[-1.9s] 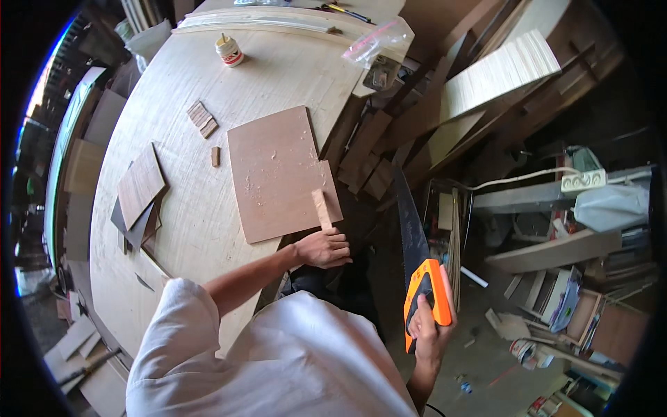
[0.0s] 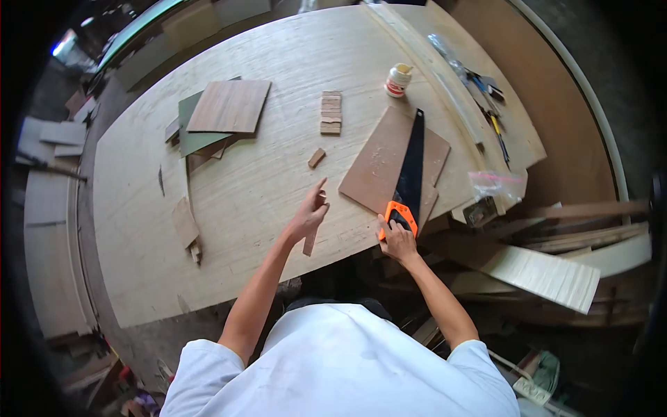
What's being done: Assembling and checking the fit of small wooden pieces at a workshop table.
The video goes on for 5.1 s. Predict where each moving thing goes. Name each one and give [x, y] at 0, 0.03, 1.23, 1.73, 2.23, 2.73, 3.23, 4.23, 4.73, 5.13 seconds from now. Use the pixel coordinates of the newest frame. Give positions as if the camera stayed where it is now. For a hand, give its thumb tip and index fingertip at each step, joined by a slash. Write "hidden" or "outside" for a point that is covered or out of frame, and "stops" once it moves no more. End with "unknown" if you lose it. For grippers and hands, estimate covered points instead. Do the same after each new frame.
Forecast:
narrow wooden strip: [313, 227] [310, 227] [219, 243] [205, 281] [230, 230] [195, 211] [191, 218] [220, 215] [250, 218] [262, 221]
wooden sanding block: [172, 129] [172, 129] [172, 129] [172, 129] [172, 129] [172, 129] [178, 134] [274, 183] [255, 220] [267, 193]
left hand: [328, 209]/[329, 180] [323, 209]/[321, 181] [208, 239]/[209, 231] [193, 280]/[192, 274] [215, 225]/[216, 218] [183, 210]/[184, 205] [181, 218]/[182, 215] [211, 208]/[217, 200] [242, 211]/[250, 202] [256, 213]/[262, 204]
right hand: [380, 234]/[379, 212] [379, 235]/[379, 212] [245, 249]/[245, 250] [218, 204]/[220, 204] [253, 191]/[254, 188] [193, 152]/[194, 149] [186, 145]/[171, 133] [283, 160]/[283, 162] [253, 209]/[268, 191] [262, 183]/[270, 170]

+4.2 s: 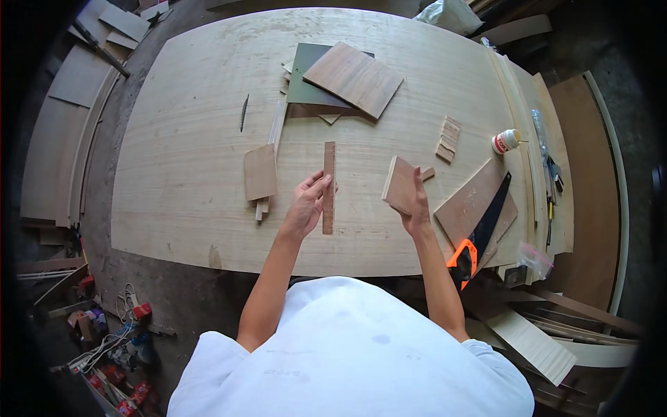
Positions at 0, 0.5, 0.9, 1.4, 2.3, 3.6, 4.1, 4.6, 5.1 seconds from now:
narrow wooden strip: [328, 188] [364, 207] [374, 215] [352, 188] [340, 230] [334, 211] [362, 217] [356, 214] [342, 221]
wooden sanding block: [401, 186] [377, 215] [399, 195] [387, 237] [367, 227] [366, 226] [380, 203] [373, 190] [355, 198]
left hand: [325, 177]/[328, 170] [364, 198]/[367, 190] [376, 207]/[378, 198] [352, 189]/[347, 181] [341, 238]/[343, 226] [328, 210]/[328, 206] [363, 190]/[358, 197] [355, 190]/[356, 191] [339, 197]/[341, 196]
right hand: [421, 170]/[406, 167] [384, 204]/[384, 187] [402, 183]/[396, 169] [391, 227]/[394, 214] [357, 228]/[369, 210] [359, 226]/[366, 211] [383, 193]/[379, 175] [373, 186]/[375, 164] [347, 196]/[357, 174]

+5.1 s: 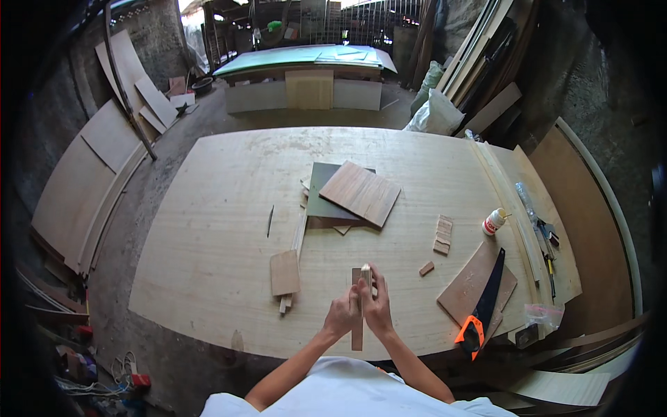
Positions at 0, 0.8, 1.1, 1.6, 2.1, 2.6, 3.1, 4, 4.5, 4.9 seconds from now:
narrow wooden strip: [356, 309] [350, 300] [331, 270] [368, 267] [381, 293] [364, 284] [353, 306] [345, 316] [342, 319] [345, 291]
wooden sanding block: [367, 286] [361, 279] [349, 298] [381, 271] [401, 260] [410, 265] [383, 283] [381, 283] [376, 284] [383, 302]
left hand: [353, 288]/[355, 289] [349, 279]/[348, 285] [332, 253]/[334, 260] [363, 238]/[366, 254] [382, 269]/[380, 276] [367, 263]/[366, 276] [354, 272]/[362, 298] [343, 280]/[355, 309] [344, 285]/[353, 310] [342, 278]/[342, 269]
right hand: [360, 286]/[367, 269] [352, 284]/[364, 264] [344, 298]/[354, 275] [375, 284]/[386, 257] [392, 268]/[404, 244] [388, 280]/[413, 242] [373, 303]/[383, 265] [366, 305]/[381, 267] [366, 300]/[378, 267] [378, 298]/[389, 282]

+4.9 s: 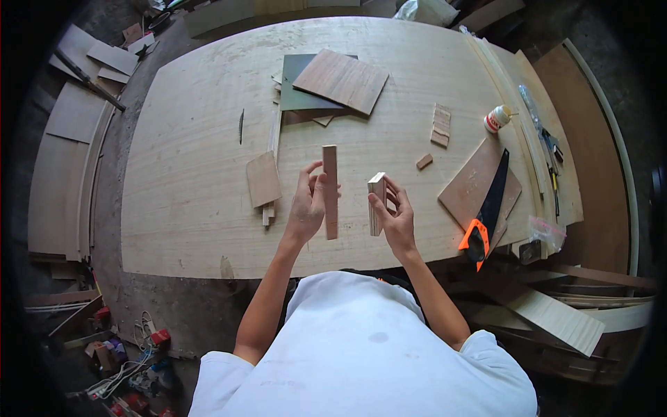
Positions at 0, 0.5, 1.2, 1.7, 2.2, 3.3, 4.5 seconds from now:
narrow wooden strip: [330, 192] [329, 208] [357, 211] [359, 208] [363, 207] [363, 192] [361, 191]
wooden sanding block: [377, 202] [383, 226] [390, 192] [366, 202] [362, 207] [369, 194] [365, 184]
left hand: [325, 176]/[324, 166] [313, 207]/[304, 197] [343, 226]/[337, 215] [344, 229]/[346, 218] [343, 230]/[345, 220] [338, 208]/[344, 201] [336, 217]/[339, 207]
right hand: [370, 198]/[382, 178] [379, 217]/[391, 205] [377, 201]/[392, 180] [359, 206]/[372, 185] [355, 212]/[368, 192] [363, 202]/[380, 175] [360, 197]/[372, 167]

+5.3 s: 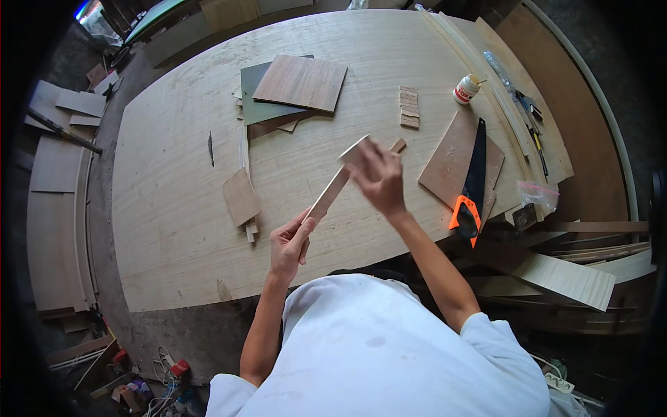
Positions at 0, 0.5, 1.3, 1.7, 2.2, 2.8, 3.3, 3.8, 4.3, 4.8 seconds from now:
narrow wooden strip: [332, 190] [334, 191] [329, 196] [334, 190] [338, 199] [323, 239] [333, 226] [342, 220] stops
wooden sanding block: [360, 157] [359, 157] [348, 165] [366, 159] [375, 171] [350, 206] [355, 215] [356, 210] stops
left hand: [310, 220]/[313, 207] [311, 223]/[313, 210] [310, 224]/[314, 212] [312, 219]/[314, 207] [311, 236]/[316, 226] [331, 224]/[342, 224] [337, 225]/[341, 230] [341, 223]/[342, 231] stops
right hand: [344, 173]/[358, 146] [347, 169]/[359, 143] [333, 193]/[341, 161] [357, 168]/[371, 143] [377, 158]/[371, 150] [350, 193]/[343, 181] [353, 206]/[346, 189] [353, 206]/[351, 188] stops

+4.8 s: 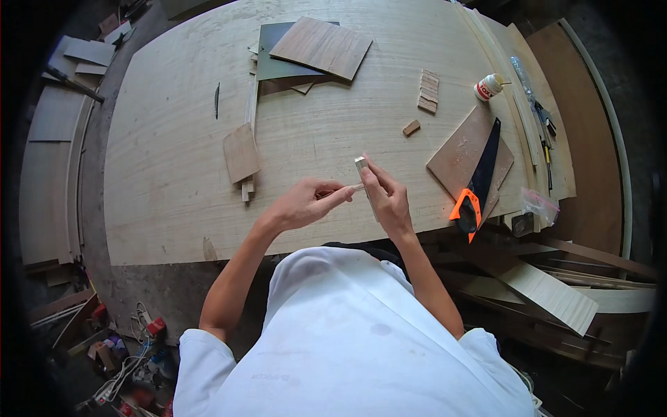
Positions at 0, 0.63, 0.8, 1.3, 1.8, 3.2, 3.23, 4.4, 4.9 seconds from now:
narrow wooden strip: [350, 189] [347, 191] [353, 193] [355, 194] [356, 192] [332, 189] [332, 189] [354, 202] [354, 198]
wooden sanding block: [368, 185] [364, 187] [366, 180] [368, 177] [370, 181] [378, 193] [378, 193] [382, 196] [378, 185]
left hand: [348, 189]/[346, 200] [349, 195]/[345, 206] [351, 195]/[347, 207] [353, 195]/[349, 206] [354, 193]/[348, 204] [335, 179]/[346, 205] [334, 179]/[346, 205] [346, 209]/[359, 186] [343, 211]/[358, 186]
right hand: [364, 174]/[364, 158] [364, 174]/[363, 160] [364, 173]/[363, 159] [366, 173]/[367, 161] [367, 178]/[368, 165] [380, 177]/[378, 171] [382, 177]/[380, 170] [358, 221]/[408, 167] [357, 211]/[401, 159]

